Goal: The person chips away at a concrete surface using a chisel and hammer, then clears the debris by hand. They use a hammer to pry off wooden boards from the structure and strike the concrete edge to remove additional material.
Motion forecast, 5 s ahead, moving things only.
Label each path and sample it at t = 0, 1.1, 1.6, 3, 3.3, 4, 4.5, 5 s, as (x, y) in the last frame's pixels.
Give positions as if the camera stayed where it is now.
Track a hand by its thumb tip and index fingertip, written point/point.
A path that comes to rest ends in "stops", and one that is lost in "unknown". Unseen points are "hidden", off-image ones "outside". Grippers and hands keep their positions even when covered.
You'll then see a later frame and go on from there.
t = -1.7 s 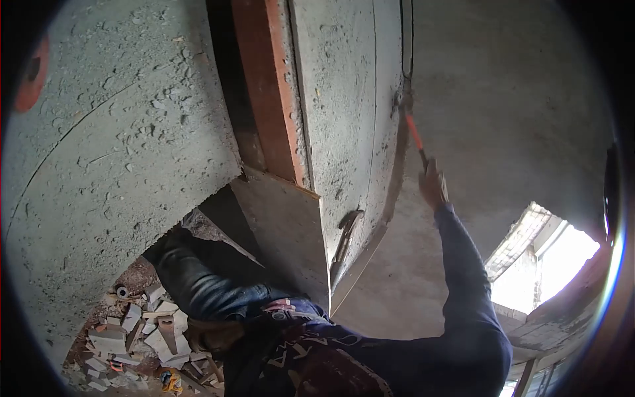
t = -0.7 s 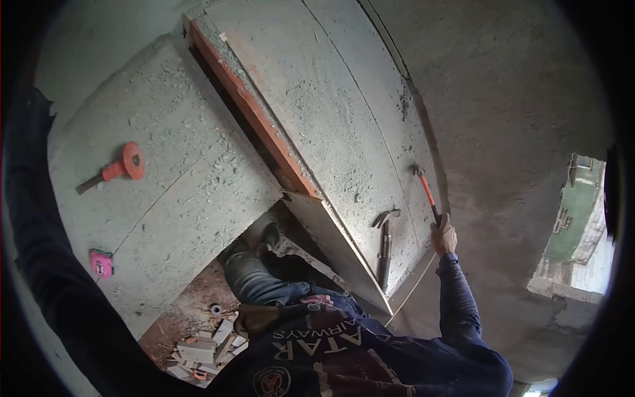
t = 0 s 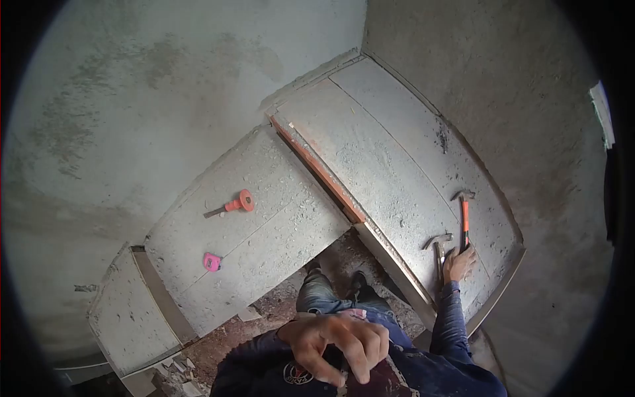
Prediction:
left hand: (347, 375)/(355, 371) outside outside outside outside outside outside outside
right hand: (457, 249)/(471, 245) (427, 260)/(447, 253) (429, 260)/(448, 256) (427, 254)/(446, 250) stops

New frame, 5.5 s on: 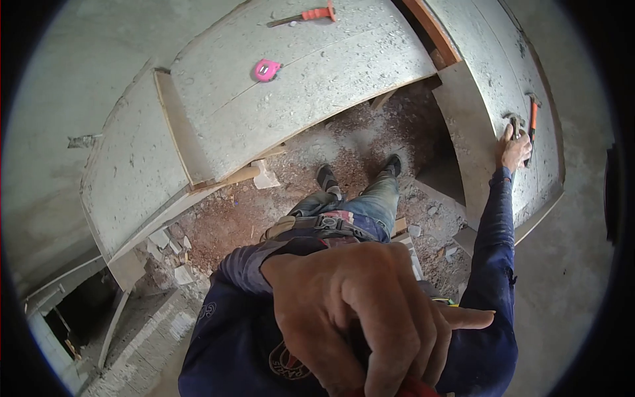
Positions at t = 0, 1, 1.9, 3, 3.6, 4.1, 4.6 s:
orange-handled claw hammer: (534, 123) (534, 123) (534, 123) (528, 79) (555, 185) (525, 51) (530, 19)
left hand: outside (367, 182)/(352, 179) (458, 52)/(450, 50) unknown
right hand: (507, 125)/(522, 131) (508, 130)/(521, 137) (532, 145)/(540, 147) (528, 71)/(527, 79) (565, 152)/(563, 155) (515, 43)/(518, 48) (532, 26)/(535, 28)

